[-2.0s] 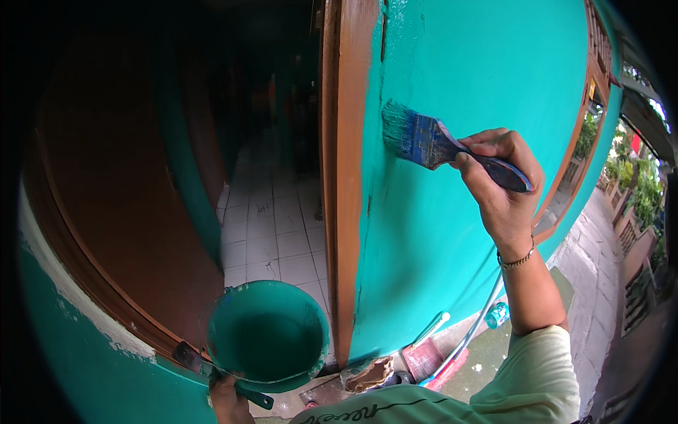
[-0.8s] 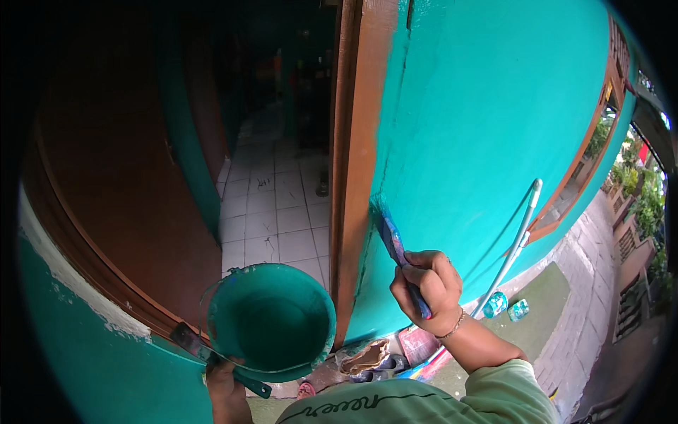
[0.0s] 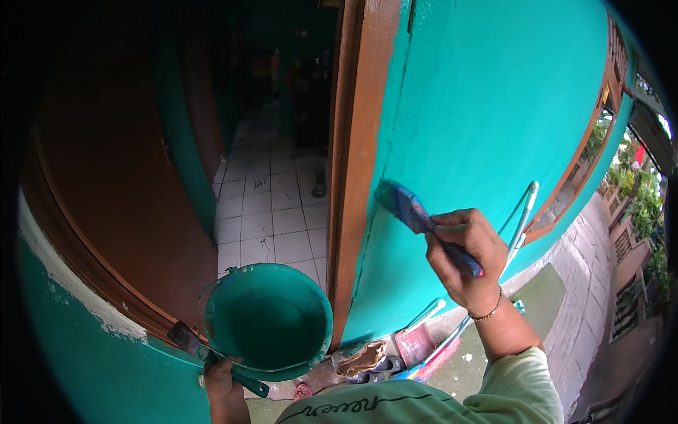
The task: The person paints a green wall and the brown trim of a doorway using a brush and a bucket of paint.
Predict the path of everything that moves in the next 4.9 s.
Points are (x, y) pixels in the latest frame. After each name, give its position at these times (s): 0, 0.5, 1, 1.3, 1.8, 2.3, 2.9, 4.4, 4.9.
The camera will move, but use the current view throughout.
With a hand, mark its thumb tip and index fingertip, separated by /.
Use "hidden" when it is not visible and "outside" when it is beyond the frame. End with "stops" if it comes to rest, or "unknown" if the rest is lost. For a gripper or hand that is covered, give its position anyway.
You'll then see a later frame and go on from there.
blue paintbrush: (423, 222) (436, 196) (440, 175) (425, 183) (395, 260) (433, 202) (450, 198) (416, 246) (414, 267)
green paint bucket: (269, 322) (270, 321) (271, 322) (271, 322) (270, 324) (273, 325) (272, 324) (283, 339) (287, 355)
paint scraper with green handle: (204, 353) (204, 350) (206, 351) (206, 351) (206, 353) (208, 354) (206, 354) (216, 373) (226, 398)
left hand: (235, 357)/(228, 344) (234, 357)/(228, 342) (237, 356)/(230, 340) (236, 357)/(228, 343) (237, 358)/(230, 344) (238, 359)/(231, 345) (237, 359)/(230, 345) (251, 378)/(239, 360) (260, 400)/(243, 379)
right hand: (434, 241)/(442, 235) (449, 214)/(460, 210) (452, 191)/(465, 185) (429, 219)/(438, 220) (407, 279)/(413, 272) (449, 217)/(464, 219) (456, 221)/(474, 223) (427, 261)/(438, 261) (419, 281)/(428, 280)

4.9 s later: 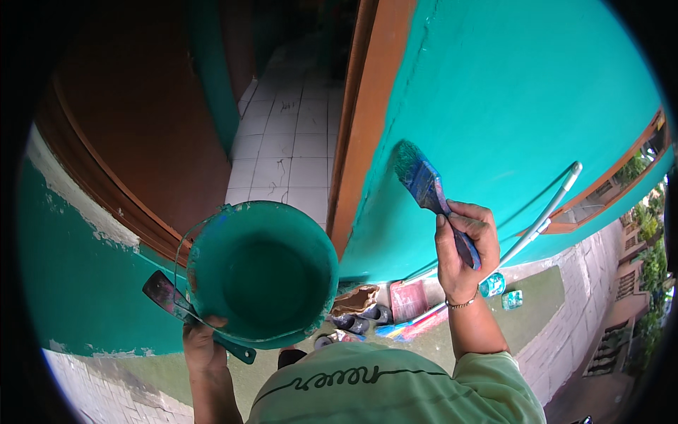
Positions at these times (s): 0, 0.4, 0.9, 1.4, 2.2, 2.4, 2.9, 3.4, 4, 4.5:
blue paintbrush: (435, 198) (402, 229) (389, 231) (379, 241) (373, 238) (384, 239) (369, 246) (374, 238) (380, 227) (369, 251)
green paint bucket: (264, 275) (260, 287) (266, 294) (264, 297) (252, 296) stops
paint scraper with green handle: (186, 312) (189, 333) (201, 346) (192, 338) (180, 325) (181, 322) (181, 318) (178, 318) (184, 318) (183, 322)
left hand: (221, 320)/(211, 293) (221, 338)/(210, 314) (231, 348)/(224, 334) (223, 344)/(210, 316) (209, 336)/(198, 303) (211, 334)/(196, 295) (211, 329)/(195, 290) (207, 330)/(196, 296) (214, 329)/(204, 298) (212, 333)/(205, 305)
right hand: (437, 219)/(448, 219) (408, 248)/(413, 244) (393, 255)/(395, 249) (378, 262)/(380, 254) (370, 259)/(373, 255) (377, 261)/(381, 258) (362, 267)/(366, 260) (377, 268)/(376, 256) (381, 252)/(381, 242) (369, 274)/(367, 264)

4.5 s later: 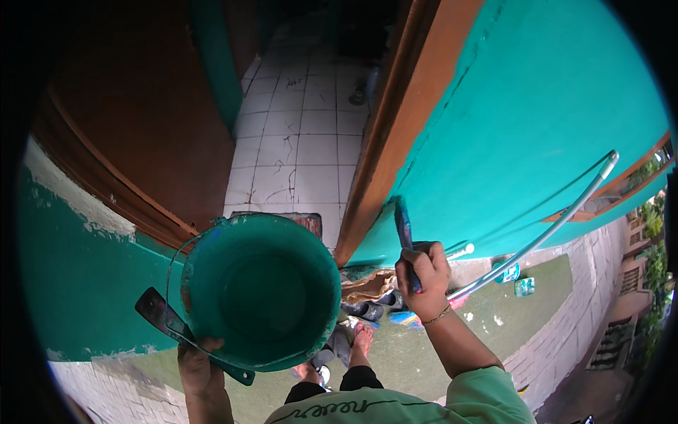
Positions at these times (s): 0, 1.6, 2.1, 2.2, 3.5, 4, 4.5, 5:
blue paintbrush: (406, 235) (412, 230) (452, 195) (441, 200) (402, 229) (404, 228) (432, 205) (387, 258)
green paint bucket: (261, 291) (259, 297) (258, 297) (258, 297) (257, 304) (259, 307) (257, 309) (252, 317)
paint scraper with green handle: (181, 331) (181, 336) (182, 335) (181, 335) (181, 340) (182, 343) (180, 347) (179, 351)
left hand: (217, 343)/(206, 308) (217, 349)/(205, 312) (215, 350)/(204, 314) (215, 349)/(205, 314) (215, 353)/(204, 317) (217, 356)/(206, 321) (215, 362)/(204, 328) (213, 363)/(199, 326)
right hand: (404, 262)/(405, 252) (410, 266)/(410, 254) (442, 241)/(439, 229) (434, 243)/(429, 231) (404, 261)/(397, 254) (400, 268)/(396, 258) (437, 243)/(426, 232) (384, 284)/(382, 277)

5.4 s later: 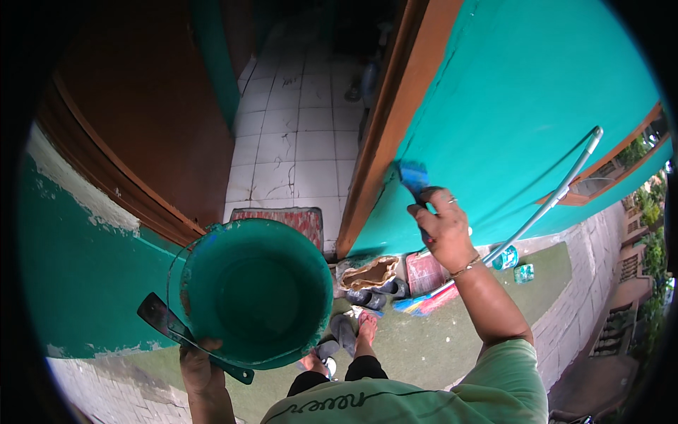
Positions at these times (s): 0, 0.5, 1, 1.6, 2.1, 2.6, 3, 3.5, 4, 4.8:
blue paintbrush: (416, 185) (388, 241) (477, 219) (354, 220) (317, 221) (317, 216) (308, 205) (373, 219) (430, 262) (422, 200)
green paint bucket: (257, 294) (266, 291) (300, 276) (349, 248) (341, 238) (347, 233) (347, 227) (326, 222) (343, 228) (283, 262)
paint scraper with green handle: (182, 334) (184, 330) (208, 310) (255, 280) (249, 272) (250, 264) (247, 261) (218, 264) (233, 266) (196, 312)
left hand: (216, 343)/(205, 310) (222, 340)/(205, 300) (253, 324)/(238, 292) (310, 286)/(300, 263) (307, 288)/(290, 248) (304, 283)/(298, 255) (304, 268)/(293, 246) (275, 272)/(262, 240) (287, 272)/(278, 244) (239, 314)/(224, 290)
right hand: (421, 221)/(412, 209) (390, 273)/(385, 264) (485, 231)/(494, 219) (370, 244)/(362, 230) (352, 250)/(327, 245) (336, 238)/(324, 236) (335, 230)/(320, 227) (414, 279)/(387, 265) (447, 318)/(439, 306) (428, 232)/(423, 216)

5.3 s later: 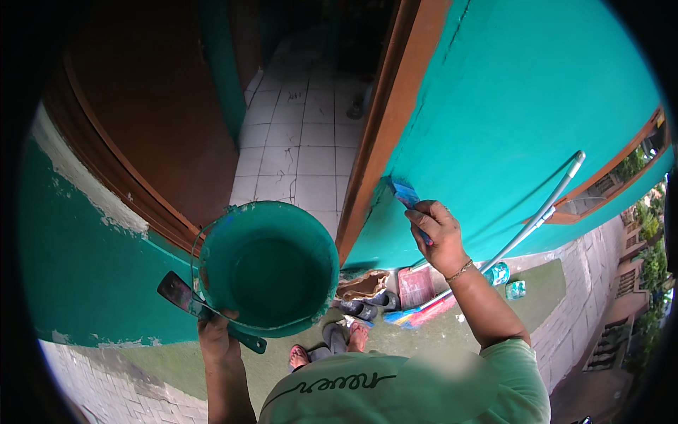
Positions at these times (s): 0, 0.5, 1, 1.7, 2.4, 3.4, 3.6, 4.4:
blue paintbrush: (410, 200) (399, 218) (411, 196) (409, 208) (392, 230) (389, 225) (404, 200) (382, 230)
green paint bucket: (269, 269) (275, 266) (272, 266) (266, 275) (269, 283) (268, 282) (268, 282) (272, 285)
right hand: (416, 227)/(409, 213) (405, 243)/(396, 232) (413, 239)/(403, 222) (415, 243)/(404, 228) (397, 258)/(387, 250) (398, 252)/(388, 245) (416, 226)/(406, 218) (384, 266)/(373, 252)

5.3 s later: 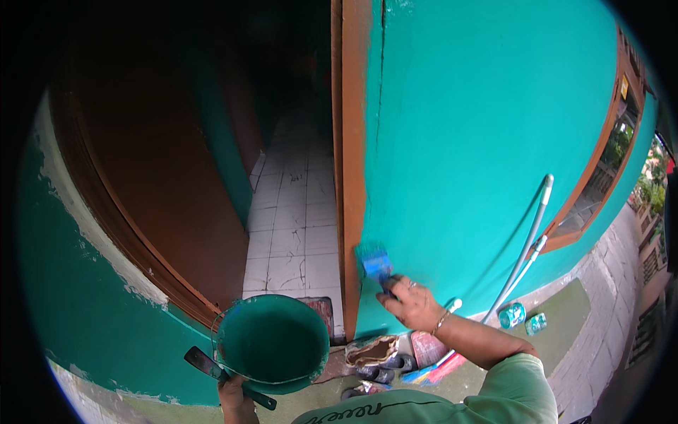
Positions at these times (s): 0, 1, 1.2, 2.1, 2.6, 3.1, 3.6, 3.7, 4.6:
blue paintbrush: (380, 270) (445, 79) (448, 22) outside outside outside outside outside hidden
green paint bucket: (272, 343) (241, 312) (238, 301) (243, 291) (244, 289) stops
paint scraper with green handle: (219, 372) (193, 338) (189, 326) (181, 313) (178, 310) (178, 309) stops
left hand: (247, 376)/(231, 355) (218, 340)/(213, 327) (212, 329)/(209, 320) (219, 323)/(213, 311) (219, 322)/(213, 310) unknown
right hand: (394, 306)/(380, 297) (472, 66)/(476, 56) outside/(473, 0) unknown

